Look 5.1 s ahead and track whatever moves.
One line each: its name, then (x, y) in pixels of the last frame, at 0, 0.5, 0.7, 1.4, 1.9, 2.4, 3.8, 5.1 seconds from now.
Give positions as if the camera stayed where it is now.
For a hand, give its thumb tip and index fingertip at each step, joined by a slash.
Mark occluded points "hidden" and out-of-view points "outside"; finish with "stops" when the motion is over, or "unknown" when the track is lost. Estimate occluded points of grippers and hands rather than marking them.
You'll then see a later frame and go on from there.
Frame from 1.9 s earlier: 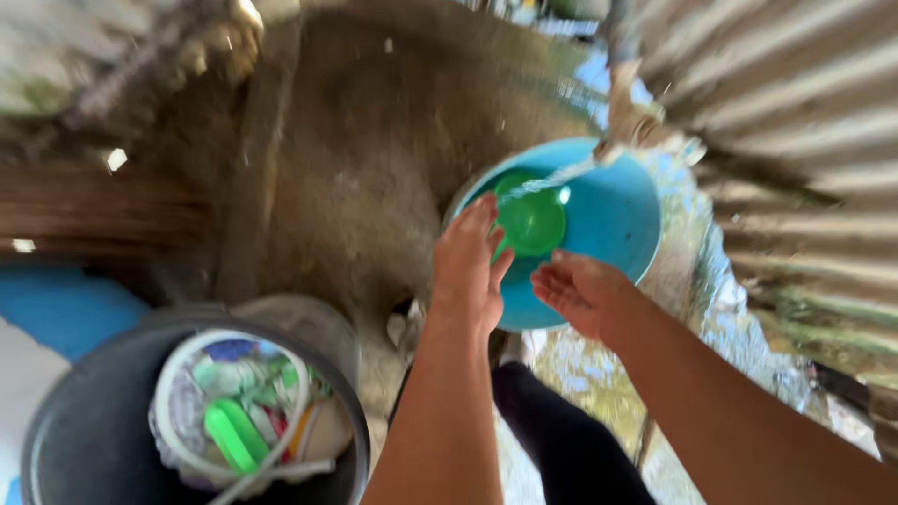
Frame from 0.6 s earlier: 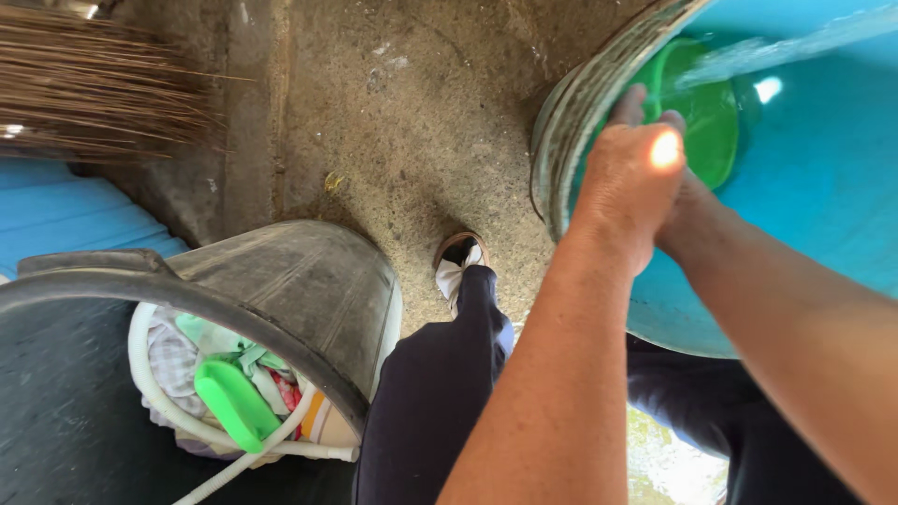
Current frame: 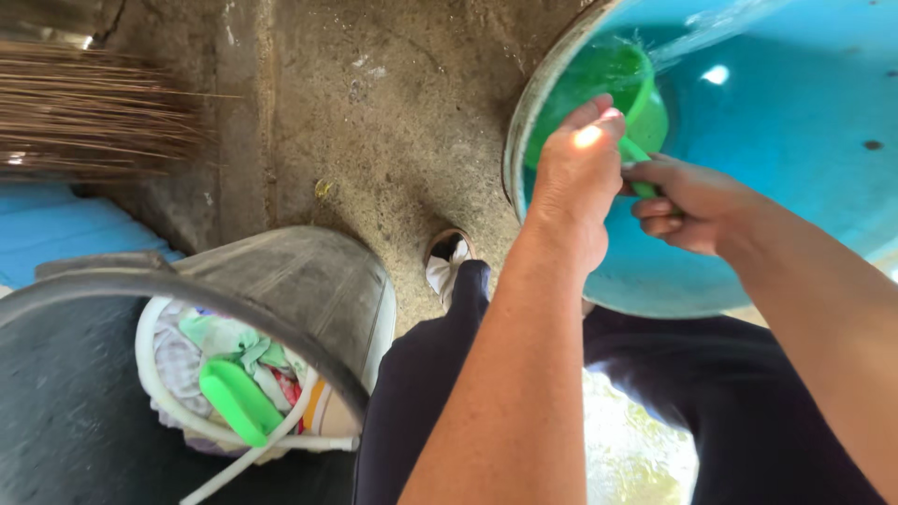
green plastic water dipper: (612, 95) (790, 120) outside hidden hidden hidden hidden hidden
left hand: (615, 113)/(611, 96) (639, 147)/(614, 117) (573, 145)/(556, 100) outside outside outside unknown
right hand: (623, 165)/(628, 166) (851, 303)/(828, 309) outside unknown

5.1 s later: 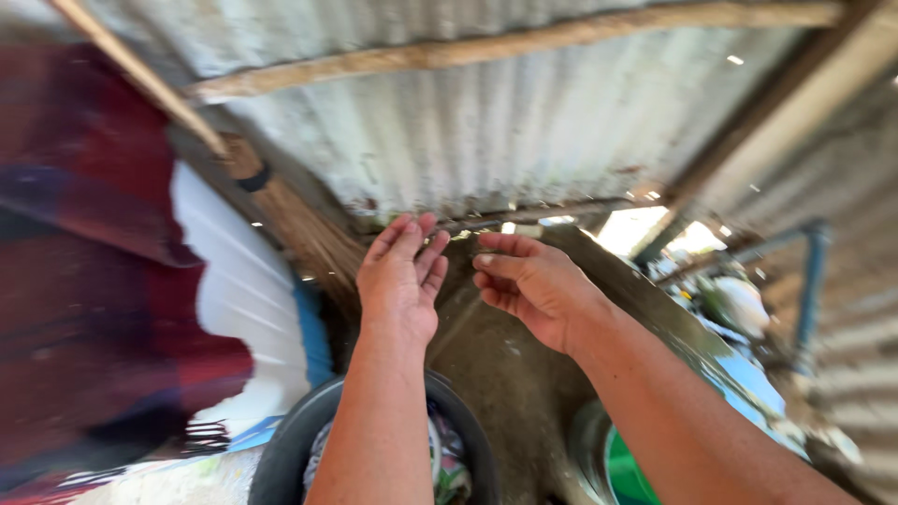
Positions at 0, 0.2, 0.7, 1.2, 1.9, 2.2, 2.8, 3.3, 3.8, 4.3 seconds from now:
stick broom with long wooden handle: (241, 166) (241, 166) (193, 123) (181, 123) (207, 149) (174, 161) (199, 249) (341, 318) (426, 368) (434, 307)
left hand: (412, 231)/(408, 222) (325, 188)/(318, 184) (135, 49)/(93, 64) (103, 27)/(35, 32) (86, 32)/(54, 38) (65, 38)/(91, 82) outside outside (200, 325)/(247, 351) (221, 237)/(296, 285)
right hand: (485, 258)/(483, 242) (408, 207)/(407, 199) (253, 106)/(244, 104) (230, 80)/(222, 82) (231, 136)/(225, 122) (176, 218)/(167, 174) (190, 300)/(199, 283) (368, 350)/(368, 328) (431, 398)/(442, 382) (435, 336)/(436, 324)

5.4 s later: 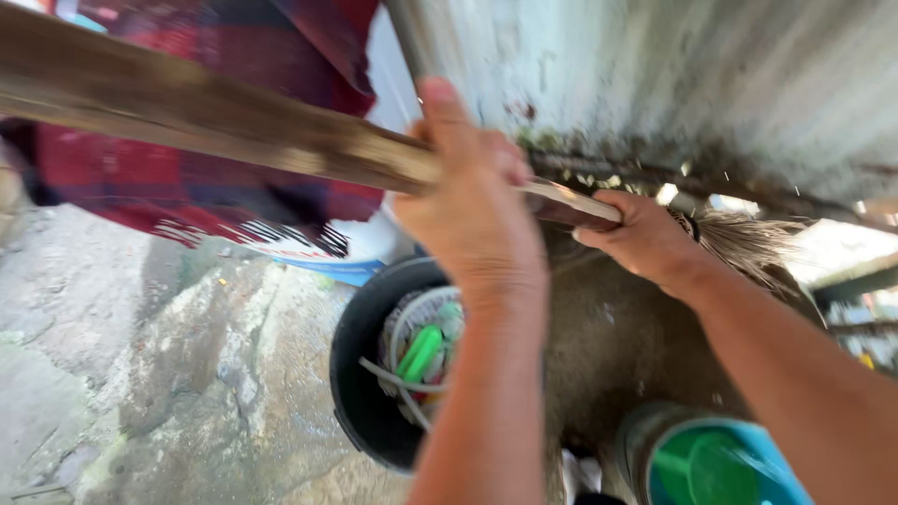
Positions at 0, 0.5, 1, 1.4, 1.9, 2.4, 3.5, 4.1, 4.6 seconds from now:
stick broom with long wooden handle: (568, 205) (542, 208) (509, 177) (558, 254) (598, 256) (566, 234) (500, 203) (469, 193) (471, 209)
left hand: (420, 63)/(465, 135) (374, 75)/(416, 151) (305, 37)/(353, 119) (429, 143)/(450, 189) (494, 144)/(512, 181) (455, 135)/(472, 187) (308, 54)/(352, 128) (227, 18)/(277, 122) (237, 8)/(280, 95)
right hand: (570, 236)/(572, 221) (565, 240)/(575, 237) (539, 215)/(546, 201) (572, 278)/(574, 266) (594, 286)/(594, 273) (580, 257)/(587, 243) (528, 242)/(536, 223) (507, 236)/(515, 215) (507, 248)/(516, 238)

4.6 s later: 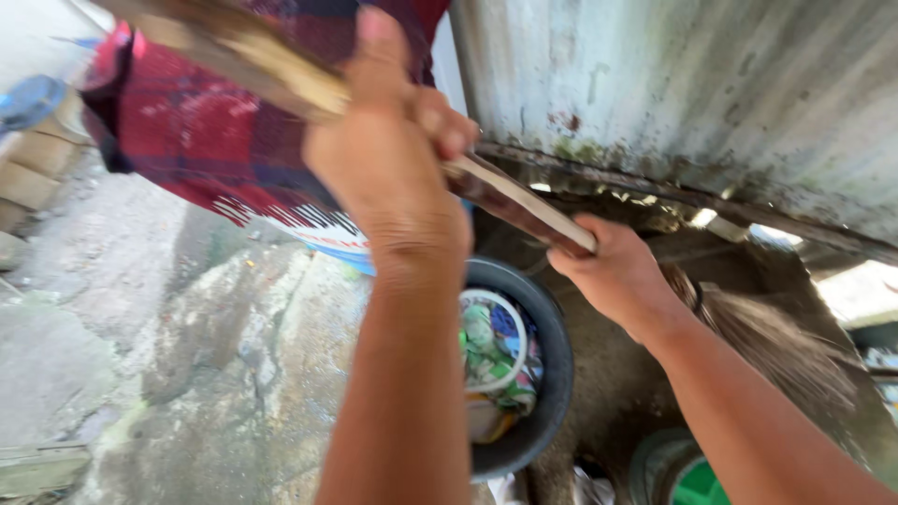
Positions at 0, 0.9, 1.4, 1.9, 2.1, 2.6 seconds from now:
stick broom with long wooden handle: (533, 216) (465, 232) (419, 205) (489, 222) (552, 222) (500, 193)
left hand: (369, 4)/(391, 88) (292, 31)/(304, 93) outside/(171, 86) (263, 28)/(301, 106) (434, 58)/(453, 116) (299, 1)/(328, 92)
right hand: (554, 259)/(562, 250) (474, 274)/(482, 271) (469, 253)/(475, 245) (527, 267)/(529, 262) (558, 260)/(562, 247) (532, 245)/(535, 227)

